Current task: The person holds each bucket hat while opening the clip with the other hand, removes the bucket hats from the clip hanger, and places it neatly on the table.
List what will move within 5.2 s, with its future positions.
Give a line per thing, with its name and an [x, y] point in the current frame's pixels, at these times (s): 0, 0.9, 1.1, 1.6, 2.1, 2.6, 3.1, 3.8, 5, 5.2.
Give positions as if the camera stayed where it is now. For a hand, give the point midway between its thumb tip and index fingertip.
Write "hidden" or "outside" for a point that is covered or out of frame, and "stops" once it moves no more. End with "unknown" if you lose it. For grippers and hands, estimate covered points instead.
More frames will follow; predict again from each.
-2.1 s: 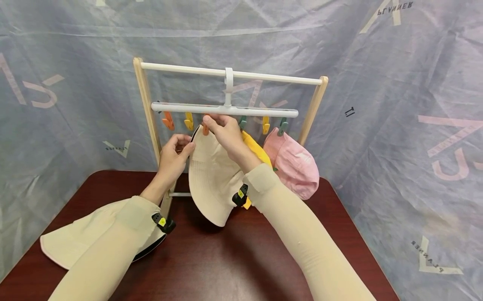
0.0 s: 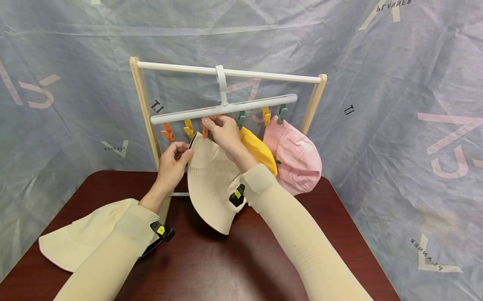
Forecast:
left hand: [191, 148] [189, 150] [188, 151] [186, 154] [184, 156] stops

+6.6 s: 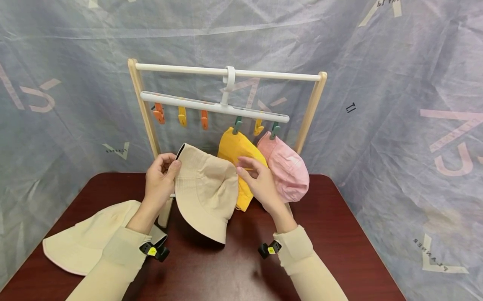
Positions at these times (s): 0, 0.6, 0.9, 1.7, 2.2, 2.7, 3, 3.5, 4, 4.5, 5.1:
beige bucket hat with black lining: [206, 191] [205, 192] [205, 192] [204, 192] [202, 192] [200, 194] [197, 196] [194, 199] [193, 204] [190, 208] [188, 214]
left hand: [178, 160] [177, 160] [177, 161] [176, 161] [174, 162] [167, 165] [161, 170] [153, 180] [148, 191] [143, 201] [141, 214]
right hand: [237, 164] [243, 186] [242, 193] [233, 206] [230, 209] [232, 207] [232, 206] [232, 205] [232, 205] [229, 204] [226, 204]

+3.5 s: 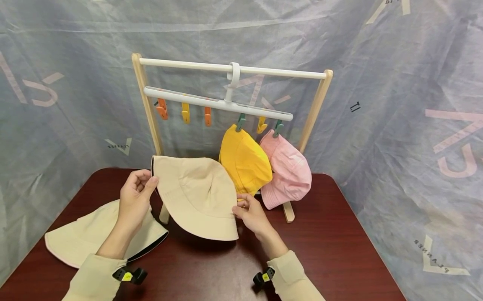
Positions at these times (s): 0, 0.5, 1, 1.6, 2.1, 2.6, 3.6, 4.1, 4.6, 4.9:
beige bucket hat with black lining: [196, 196] [195, 201] [192, 206] [190, 211] [189, 214] [191, 217] stops
left hand: [155, 177] [150, 187] [145, 198] [143, 210] [143, 216] [145, 220] [146, 224] stops

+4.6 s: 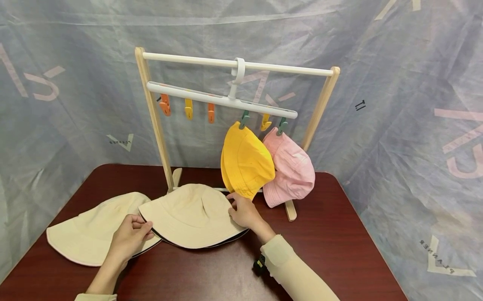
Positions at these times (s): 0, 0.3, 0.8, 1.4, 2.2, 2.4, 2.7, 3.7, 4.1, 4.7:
beige bucket hat with black lining: [193, 217] [194, 216] [195, 217] [196, 216] [200, 217] [205, 219] stops
left hand: [148, 223] [148, 224] [147, 223] [147, 221] [145, 219] [141, 215] [139, 211] [158, 180] [170, 170] [190, 159]
right hand: [229, 203] [228, 203] [228, 204] [229, 203] [239, 194] [244, 191] [248, 188] [264, 174] [268, 164] [266, 151]

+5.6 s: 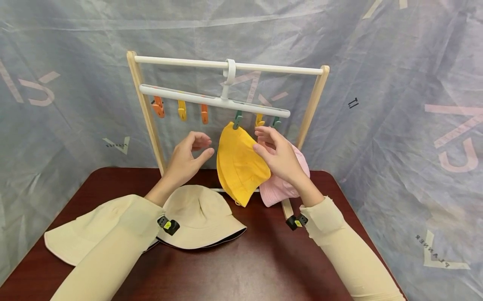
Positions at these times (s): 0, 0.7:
left hand: [211, 145] [219, 137]

